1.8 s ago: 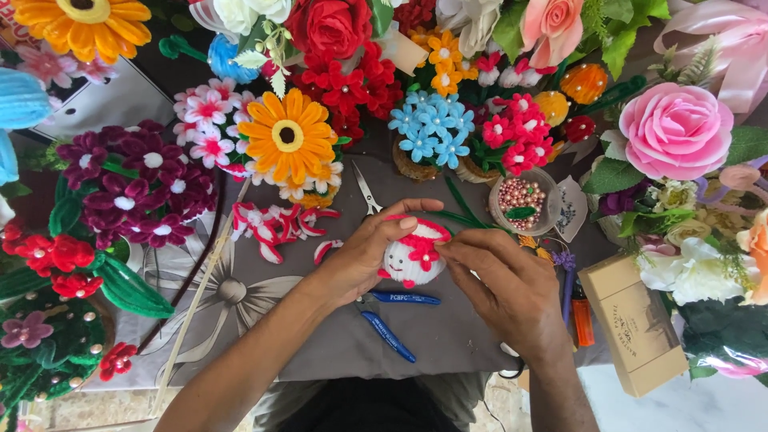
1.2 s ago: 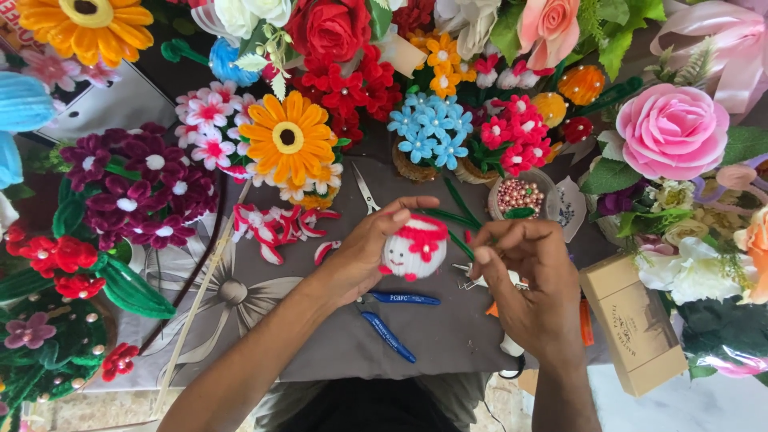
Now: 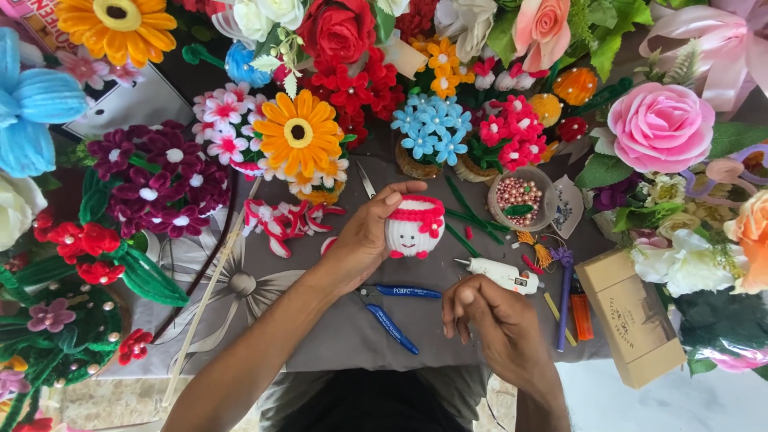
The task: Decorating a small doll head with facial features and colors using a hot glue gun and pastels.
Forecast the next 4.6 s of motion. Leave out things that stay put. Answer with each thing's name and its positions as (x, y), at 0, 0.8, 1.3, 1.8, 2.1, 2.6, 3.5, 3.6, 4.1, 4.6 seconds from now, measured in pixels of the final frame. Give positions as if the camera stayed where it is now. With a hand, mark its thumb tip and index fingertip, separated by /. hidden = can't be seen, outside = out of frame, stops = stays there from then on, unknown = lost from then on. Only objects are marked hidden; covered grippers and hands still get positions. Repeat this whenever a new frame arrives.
white and pink doll head: (414, 227) (413, 225) (413, 229) (414, 233) (415, 235) (414, 235) (407, 246) (390, 249) (366, 252) (376, 251)
left hand: (397, 195)/(425, 190) (396, 191)/(422, 188) (394, 194)/(427, 188) (398, 200)/(430, 191) (399, 199)/(430, 191) (399, 198)/(432, 191) (435, 273)/(429, 216) (419, 278)/(414, 222) (396, 284)/(397, 225) (404, 275)/(374, 233)
right hand: (464, 291)/(456, 317) (460, 267)/(459, 272) (444, 236)/(449, 209) (442, 240)/(444, 216) (449, 242)/(445, 219) (442, 241)/(441, 218) (602, 372)/(597, 380) (633, 381)/(611, 403) (665, 375)/(625, 368) (657, 384)/(632, 379)

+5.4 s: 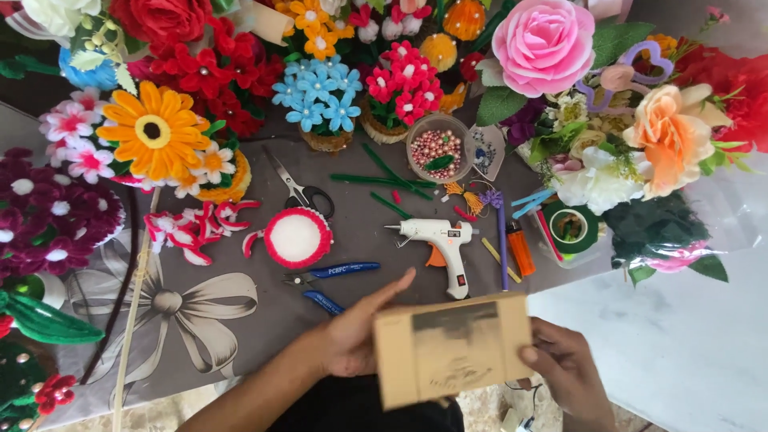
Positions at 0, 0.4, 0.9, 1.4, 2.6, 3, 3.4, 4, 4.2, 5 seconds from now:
tan cardboard box lid: (454, 349) (317, 333) (208, 336) (212, 328) (208, 337) (206, 338) (200, 333) (198, 336) (197, 338) (210, 327)
left hand: (411, 277)/(447, 325) (205, 321)/(273, 304) (160, 326)/(155, 294) (170, 309)/(162, 299) (173, 316)/(160, 305) (153, 312)/(152, 316) (175, 344)/(129, 323) (167, 360)/(228, 315) (160, 356)/(234, 334) (218, 361)/(224, 334)
right hand: (522, 349)/(504, 336) (385, 332)/(389, 341) (272, 351)/(291, 338) (266, 374)/(296, 342) (257, 373)/(265, 297) (258, 374)/(269, 292) (246, 371)/(275, 294) (231, 392)/(273, 297) (233, 395)/(272, 299) (220, 386)/(268, 295)

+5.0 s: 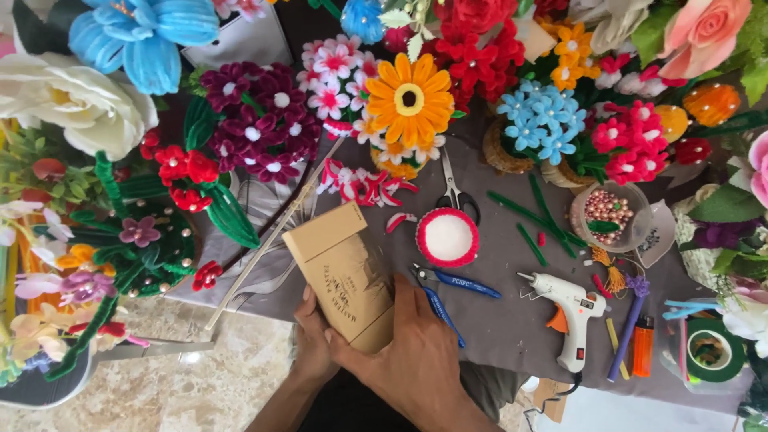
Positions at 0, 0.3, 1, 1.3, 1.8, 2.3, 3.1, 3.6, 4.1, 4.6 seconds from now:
tan cardboard box lid: (343, 277) (344, 276) (459, 275) (651, 316) (684, 360) (632, 323) (659, 260) stops
cardboard tray of pastels: hidden hidden (329, 279) (331, 279) (331, 280) (356, 294) (377, 298) (404, 316) (402, 315) (396, 315)
black foam sheet: hidden hidden (329, 278) (331, 277) (332, 279) (356, 293) (377, 297) (402, 314) (400, 314) (395, 315)
left hand: (311, 304)/(314, 280) (306, 285)/(347, 294) (289, 278)/(312, 270) (294, 272)/(330, 249) (302, 274)/(327, 252) (313, 281)/(371, 260) (335, 291)/(405, 274) (368, 303)/(386, 280) (382, 308)/(378, 264) (382, 302)/(390, 281)
right hand: (336, 334)/(400, 273) (341, 336)/(396, 275) (447, 361)/(510, 273) (609, 376)/(699, 321) (631, 411)/(726, 379) (606, 375)/(684, 319) (643, 308)/(698, 305) (402, 295)/(427, 234) (390, 295)/(424, 250) (389, 288)/(402, 251)

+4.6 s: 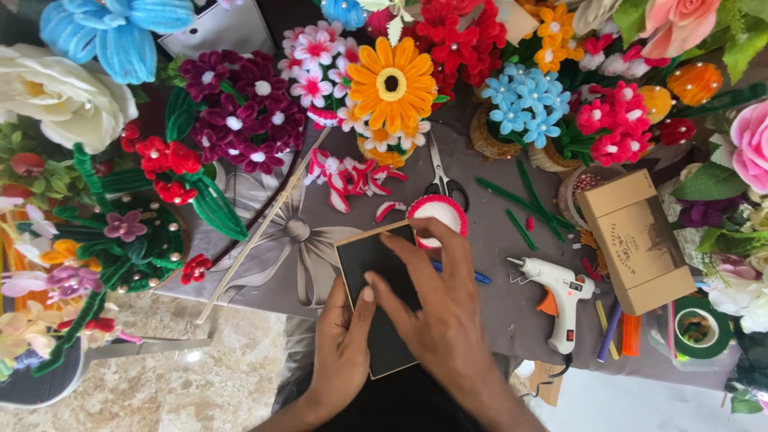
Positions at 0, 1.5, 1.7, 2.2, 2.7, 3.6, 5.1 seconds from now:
cardboard tray of pastels: (384, 300) (386, 271) (381, 271) (375, 281) (395, 307) (464, 269) (481, 251)
black foam sheet: (382, 300) (384, 277) (381, 282) (401, 278) (668, 271) (654, 240) (659, 243)
red pastel stick: hidden hidden hidden (377, 324) (392, 349) (482, 307) (509, 291)
left hand: (369, 288)/(377, 267) (380, 247)/(379, 212) (373, 249)/(362, 194) (348, 264)/(368, 215) (370, 283)/(365, 224) (436, 270)/(448, 242) (463, 269)/(455, 222)
right hand: (374, 273)/(385, 236) (396, 252)/(393, 229) (400, 257)/(396, 239) (451, 260)/(450, 247) (714, 287)/(746, 305) (649, 274)/(706, 276) (529, 293)/(530, 281)

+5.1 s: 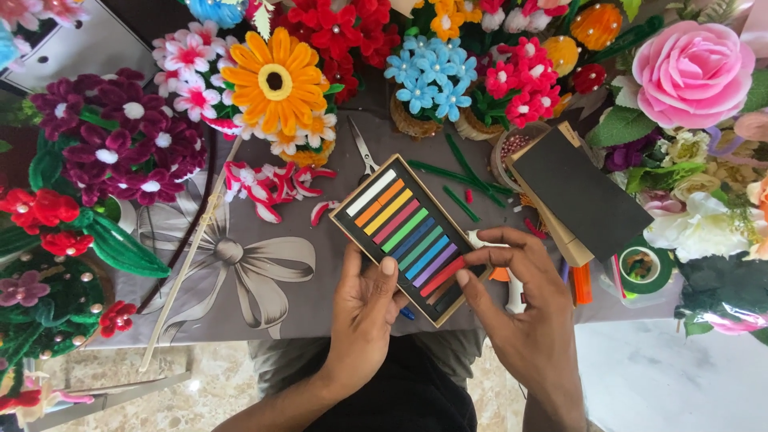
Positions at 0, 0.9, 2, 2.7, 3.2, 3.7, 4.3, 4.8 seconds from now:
white and pink doll head: (369, 214) (369, 214) (369, 214) (395, 229) (412, 234) (413, 222) (410, 171) (392, 153)
cardboard tray of pastels: (409, 241) (280, 297) (268, 283) stops
red pastel stick: (443, 276) (462, 314) (513, 289) (538, 318) (532, 327) (528, 326) (489, 258) (439, 196)
left hand: (388, 265)/(381, 215) (252, 323)/(242, 283) (396, 266)/(373, 184) (392, 244)/(395, 192) (405, 228)/(422, 197) (402, 210)/(422, 181) (381, 145)/(436, 140) (371, 119)/(414, 114)
right hand: (462, 275)/(462, 261) (478, 305)/(479, 278) (512, 288)/(510, 265) (532, 325)/(540, 313) (520, 330)/(530, 312) (524, 334)/(531, 328) (478, 258)/(494, 243) (422, 193)/(442, 184)

